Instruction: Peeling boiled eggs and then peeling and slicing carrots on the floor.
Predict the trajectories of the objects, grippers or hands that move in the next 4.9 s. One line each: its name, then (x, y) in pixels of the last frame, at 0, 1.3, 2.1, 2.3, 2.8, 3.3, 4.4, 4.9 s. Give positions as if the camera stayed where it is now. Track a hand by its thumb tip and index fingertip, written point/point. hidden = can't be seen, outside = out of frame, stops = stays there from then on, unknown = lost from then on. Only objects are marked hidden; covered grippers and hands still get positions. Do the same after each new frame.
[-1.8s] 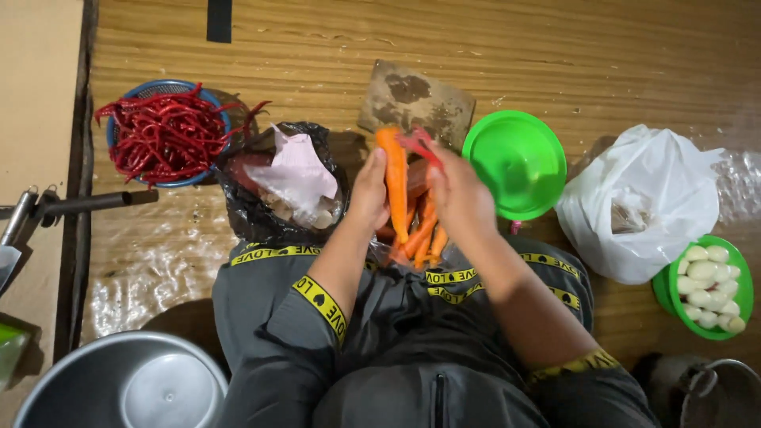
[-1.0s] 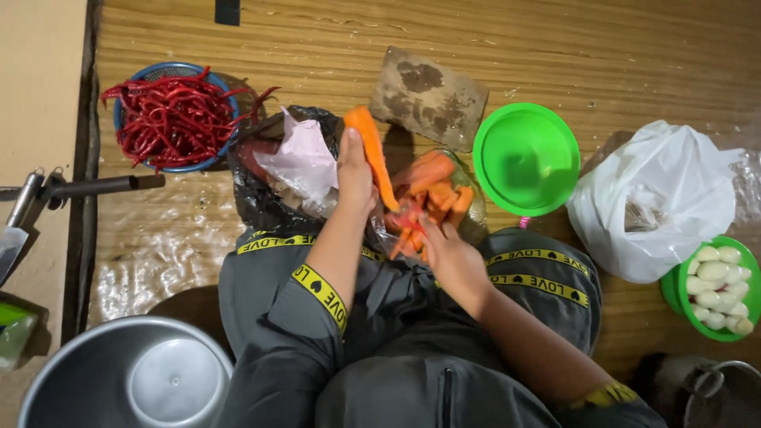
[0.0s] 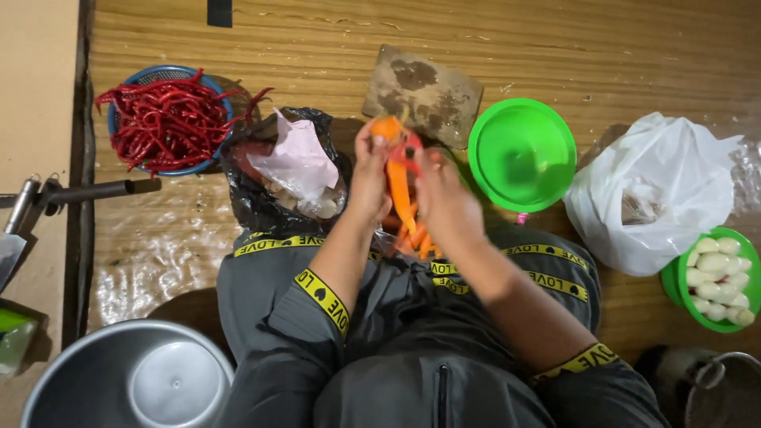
slender tapered carrot: (397, 172) (395, 179) (366, 151) (379, 161) (371, 153) (372, 159) (382, 180) (397, 208)
red vegetable peeler: (405, 152) (420, 151) (413, 242) (440, 190) (423, 236) (409, 255) (480, 207) (477, 208)
left hand: (378, 135)/(373, 120) (384, 135)/(391, 127) (336, 120)/(337, 110) (355, 124)/(365, 119) (341, 122)/(354, 110) (348, 122)/(351, 110) (386, 138)/(397, 128) (409, 165)/(418, 163)
right hand: (421, 181)/(419, 152) (427, 180)/(424, 148) (432, 258)/(425, 237) (459, 210)/(452, 217) (456, 255)/(447, 251) (429, 276)/(423, 254) (492, 222)/(489, 209) (522, 223)/(538, 222)

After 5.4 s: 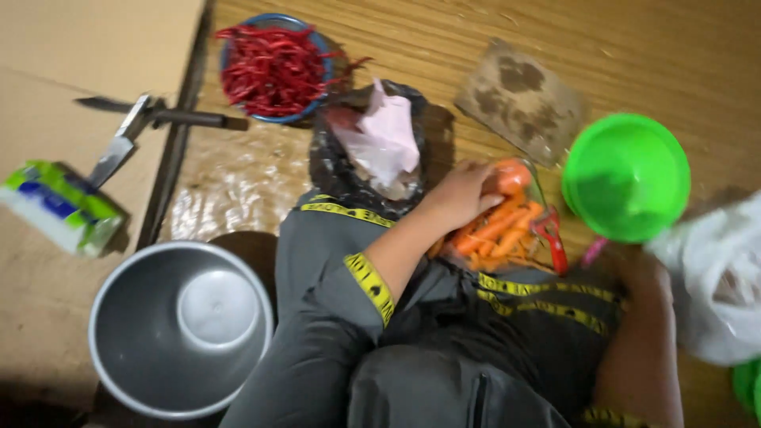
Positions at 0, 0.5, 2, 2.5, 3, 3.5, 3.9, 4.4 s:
slender tapered carrot: (469, 228) (461, 229) (462, 213) (521, 233) (527, 237) (528, 248) (536, 247) (502, 195)
steel kitchen knife: (121, 140) (135, 152) (631, 241) (544, 251) (538, 249) (532, 241) (584, 239) (580, 237)
left hand: (497, 200)/(494, 164) (183, 119)/(144, 111) (491, 219)/(472, 192) (535, 258)/(545, 223) (546, 268)/(545, 223) (547, 273)/(538, 255) (551, 269)/(552, 233) (482, 168)/(469, 163)
right hand: (606, 254)/(629, 252) (636, 292)/(651, 302) (602, 262)/(607, 230) (545, 273)/(573, 225) (542, 271)/(571, 228) (537, 268)/(566, 236) (590, 247)/(579, 238) (588, 248)/(548, 266)

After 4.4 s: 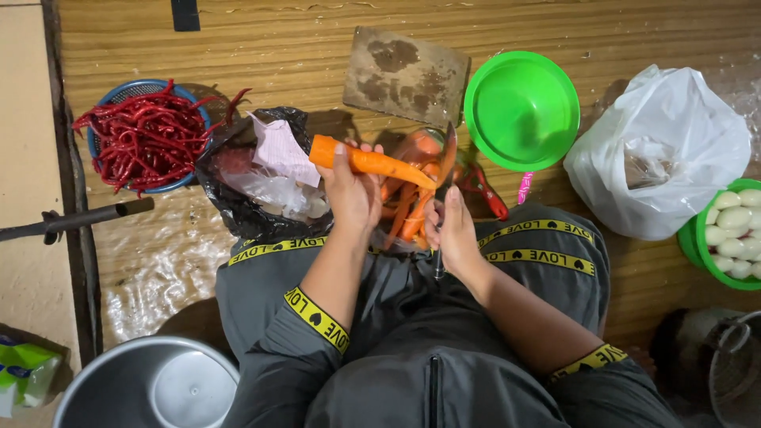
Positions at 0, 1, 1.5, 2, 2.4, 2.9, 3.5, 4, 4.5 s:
slender tapered carrot: (371, 163) (528, 137) (534, 131) (522, 129) stops
thick carrot: (419, 146) (419, 146) (425, 168) (413, 181) (418, 188) (426, 202) (422, 202) (405, 181) (386, 184)
red vegetable peeler: (483, 188) (483, 188) (483, 188) (483, 188) (483, 188) (483, 188) (483, 188) (483, 188) (472, 175)
steel kitchen knife: (446, 176) (553, 140) (505, 163) (410, 208) (409, 215) (413, 200) (424, 182) (421, 123) (420, 93)
left hand: (339, 146)/(328, 146) (403, 191)/(389, 178) (426, 191)/(420, 141) (427, 204)/(419, 161) (431, 221)/(422, 170) (464, 223)/(434, 165) (437, 224)/(435, 183) (404, 189)/(408, 167) (368, 152)/(384, 149)
right hand: (458, 182)/(435, 215) (541, 171)/(547, 170) (555, 147)/(536, 154) (426, 224)/(430, 169) (420, 234)/(432, 169) (424, 220)/(433, 168) (440, 201)/(442, 176) (436, 166)/(432, 210) (431, 126)/(446, 90)

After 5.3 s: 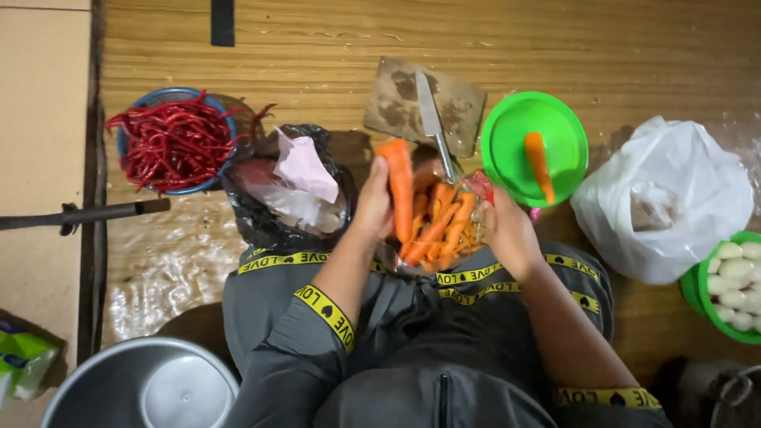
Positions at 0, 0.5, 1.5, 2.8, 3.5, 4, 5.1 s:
thick carrot: (400, 185) (372, 175) (396, 184) (380, 180) (407, 204) stops
red vegetable peeler: (480, 187) (404, 243) (417, 187) (421, 243) (431, 180) (437, 184) (443, 179)
left hand: (379, 162)/(388, 151) (346, 151)/(344, 134) (378, 157)/(384, 145) (358, 151)/(370, 148) (397, 170)/(400, 152) (391, 175)/(392, 164) (396, 174)/(406, 173)
right hand: (486, 205)/(482, 197) (422, 263)/(415, 234) (425, 211)/(424, 203) (442, 257)/(443, 255) (435, 200)/(437, 188) (446, 206)/(450, 195) (441, 193)/(444, 181)

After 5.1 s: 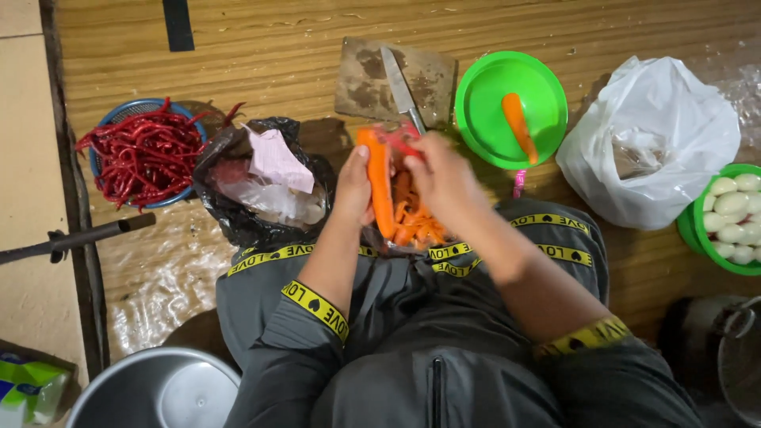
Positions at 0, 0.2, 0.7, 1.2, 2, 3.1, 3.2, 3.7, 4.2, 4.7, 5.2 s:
thick carrot: (379, 181) (343, 161) (345, 159) (363, 168) (405, 157) (494, 111) stops
thick blunt carrot: (393, 154) (393, 154) (393, 154) hidden hidden (407, 179) (410, 174) (387, 170) (383, 168) (373, 164) (376, 166)
red vegetable peeler: (402, 143) (383, 215) (381, 207) (379, 180) (427, 161) (445, 152) (453, 140) (404, 160) (398, 130) (404, 132) (407, 134)
left hand: (365, 147)/(376, 144) (317, 135)/(328, 125) (326, 136)/(323, 115) (332, 136)/(354, 127) (381, 151)/(375, 140) (389, 198)/(390, 181) (397, 201)/(394, 174) (365, 149)/(373, 139) (362, 143)/(365, 130) (351, 139)/(369, 140) (356, 137)/(377, 138)
right hand: (408, 160)/(410, 146) (390, 237)/(395, 227) (394, 233)/(393, 221) (383, 202)/(384, 193) (406, 194)/(424, 152) (436, 165)/(437, 164) (443, 157)/(444, 157) (413, 187)/(416, 181) (411, 151)/(411, 142) (420, 153)/(419, 142) (423, 154)/(424, 149)

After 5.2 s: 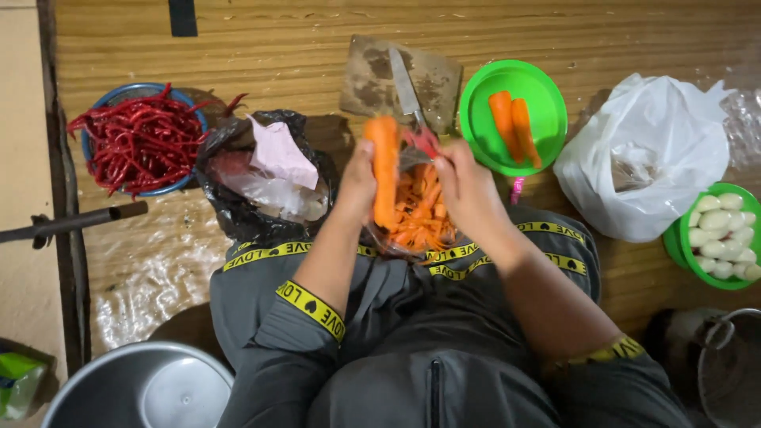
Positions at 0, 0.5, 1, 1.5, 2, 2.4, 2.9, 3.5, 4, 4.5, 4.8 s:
thick blunt carrot: (384, 170) (372, 167) (372, 160) (366, 159) (358, 160) (358, 160) (351, 153) (355, 159) (366, 167) (384, 153) (411, 169)
red vegetable peeler: (422, 141) (412, 163) (421, 169) (410, 201) (404, 221) (394, 255) (390, 247) (402, 248) (424, 178) (432, 193) (432, 193)
steel kitchen knife: (408, 99) (408, 99) (408, 99) (408, 99) (408, 99) (408, 99) (408, 99) (408, 99) (408, 99) (420, 83) (456, 160)
left hand: (367, 139)/(386, 142) (356, 140)/(355, 128) (355, 137)/(365, 131) (342, 137)/(359, 129) (332, 137)/(336, 122) (336, 140)/(337, 129) (323, 133)/(332, 122) (329, 133)/(348, 125) (348, 134)/(362, 131) (393, 159)/(386, 132) (422, 186)/(419, 152)
right hand: (437, 163)/(437, 157) (429, 183)/(430, 179) (432, 187)/(429, 183) (432, 215)/(429, 213) (422, 232)/(424, 229) (402, 259)/(408, 261) (396, 251)/(402, 251) (414, 258)/(417, 257) (429, 180)/(439, 170) (436, 114)/(442, 89) (451, 189)/(449, 151)

